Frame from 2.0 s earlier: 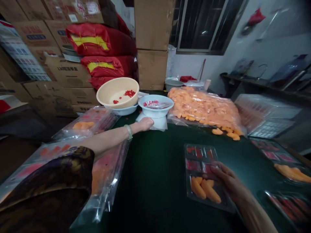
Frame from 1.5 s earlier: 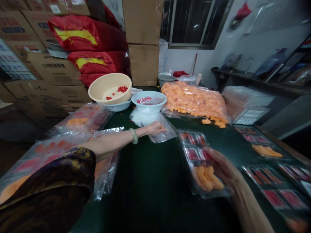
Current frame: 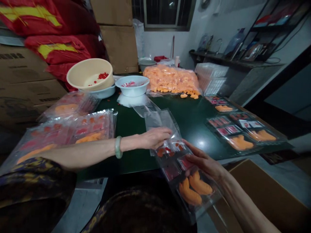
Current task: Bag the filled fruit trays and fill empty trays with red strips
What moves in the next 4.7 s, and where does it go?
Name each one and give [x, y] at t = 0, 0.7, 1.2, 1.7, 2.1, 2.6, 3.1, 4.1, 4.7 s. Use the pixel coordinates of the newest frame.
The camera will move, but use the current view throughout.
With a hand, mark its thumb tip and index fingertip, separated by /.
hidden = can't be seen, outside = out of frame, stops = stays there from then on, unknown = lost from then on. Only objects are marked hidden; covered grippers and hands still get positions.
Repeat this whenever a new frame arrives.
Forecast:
filled clear fruit tray: [185, 176] [183, 170] [173, 156] [162, 152] [153, 156] [156, 157] [153, 150] [151, 127] [139, 120]
clear plastic bag: [163, 129] [165, 127] [163, 129] [161, 131] [153, 137] [151, 130] [149, 123] [148, 119] [139, 120]
left hand: [165, 141]/[168, 143] [160, 143]/[154, 148] unknown
right hand: [186, 157]/[182, 141] [196, 162]/[189, 144] [183, 152]/[179, 138] [169, 139]/[172, 134] [164, 149]/[169, 144] [162, 132]/[153, 127] [166, 142]/[155, 130] [149, 145]/[146, 138] [144, 134]/[147, 137]

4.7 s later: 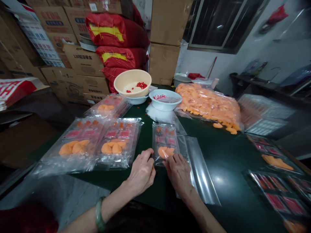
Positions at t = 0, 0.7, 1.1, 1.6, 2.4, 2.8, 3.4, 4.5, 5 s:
filled clear fruit tray: [165, 142] [165, 146] [167, 141] [139, 133] [145, 141] [132, 135] [119, 136] [115, 131] [115, 131]
filled clear fruit tray: [284, 204] [284, 204] [284, 204] hidden hidden hidden hidden [294, 213] [266, 212]
clear plastic bag: [165, 142] [165, 147] [167, 142] [139, 136] [146, 146] [133, 139] [118, 140] [114, 134] [114, 134]
left hand: [151, 166]/[154, 167] [164, 156]/[162, 158] [160, 163]/[157, 154] [107, 164]/[101, 149] [114, 150]/[111, 124] [91, 149]/[88, 139] [86, 145]/[86, 139] [284, 201]/[276, 204] [239, 184]/[230, 190]
right hand: [167, 160]/[168, 164] [168, 165]/[168, 175] [183, 170]/[191, 159] [130, 146]/[135, 142] [135, 158]/[141, 154] [126, 141]/[135, 138] [128, 142]/[136, 135] [291, 205]/[307, 220] [289, 213]/[283, 203]

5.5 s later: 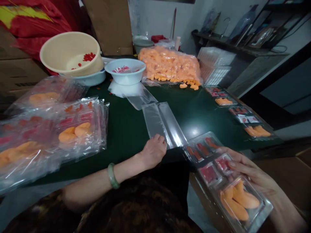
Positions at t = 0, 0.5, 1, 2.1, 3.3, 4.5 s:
filled clear fruit tray: [225, 179] [206, 194] [200, 190] [197, 184] [155, 158] [145, 122]
clear plastic bag: [163, 125] [167, 124] [165, 127] [164, 129] [159, 131] [144, 114]
left hand: [162, 149]/[162, 148] [162, 141]/[161, 145] [164, 141]/[160, 145] [176, 146]/[174, 153] [143, 150]/[146, 153] [135, 134]/[137, 140]
right hand: [228, 164]/[218, 152] [207, 177]/[196, 165] [202, 175]/[191, 163] [201, 167]/[188, 144] [169, 154]/[178, 153] [149, 139]/[146, 129]

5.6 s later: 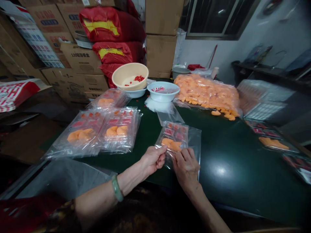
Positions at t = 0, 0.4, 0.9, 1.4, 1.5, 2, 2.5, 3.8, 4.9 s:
filled clear fruit tray: [174, 139] [176, 145] [163, 129] [118, 122] [121, 120] stops
fruit tray with white packets: [301, 170] [301, 170] [301, 170] [301, 170] [301, 170] [301, 170] outside [225, 217] [227, 232]
clear plastic bag: [173, 141] [174, 148] [162, 134] [118, 127] [120, 124] stops
clear plastic bag: [193, 148] [193, 148] [193, 148] [193, 148] [193, 148] [193, 148] [193, 148] [183, 144] [192, 149]
left hand: [171, 144]/[163, 154] [162, 154]/[160, 160] [144, 148]/[148, 154] [111, 159]/[119, 162] [147, 175]/[150, 174] [277, 185]/[287, 184] [276, 184]/[285, 181] [173, 158]/[179, 159] [199, 169]/[200, 176]
right hand: [173, 152]/[175, 160] [192, 166]/[194, 161] [168, 144]/[166, 143] [124, 124]/[134, 123] [143, 130]/[148, 124] outside [299, 177]/[303, 182] [230, 205]/[222, 193] [225, 212]/[217, 178]

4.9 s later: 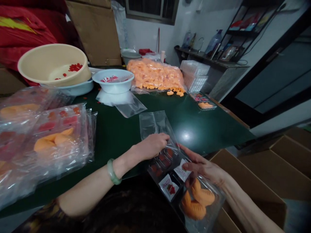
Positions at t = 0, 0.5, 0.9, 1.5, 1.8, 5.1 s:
fruit tray with white packets: [184, 184] [180, 177] [162, 173] [160, 152] [161, 132] hidden
clear plastic bag: [156, 131] [161, 129] [157, 133] [161, 125] [160, 126] hidden
left hand: [164, 146]/[166, 150] [150, 144]/[149, 151] [141, 154]/[143, 159] [149, 144]/[156, 141] [147, 145]/[157, 144] [201, 111]/[202, 108]
right hand: [185, 167]/[178, 146] [183, 162]/[179, 147] [172, 163]/[175, 155] [163, 176]/[163, 149] [163, 151]/[164, 147] [230, 100]/[225, 102]

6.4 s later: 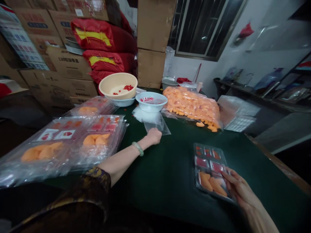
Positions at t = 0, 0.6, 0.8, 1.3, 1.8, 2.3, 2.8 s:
filled clear fruit tray: [211, 172] [221, 184] [237, 230] outside outside outside outside
clear plastic bag: [157, 126] [168, 133] [178, 145] [186, 157] [190, 163] [190, 157] [186, 171]
left hand: [162, 138]/[160, 134] [168, 146]/[164, 147] [187, 169]/[176, 169] [187, 176]/[182, 177] [191, 185]/[185, 180] [190, 178]/[187, 180] [189, 182]/[187, 183]
right hand: [219, 175]/[223, 166] [230, 182]/[225, 171] [246, 216]/[235, 193] outside/[215, 226] outside/[226, 214] outside/[227, 218] outside

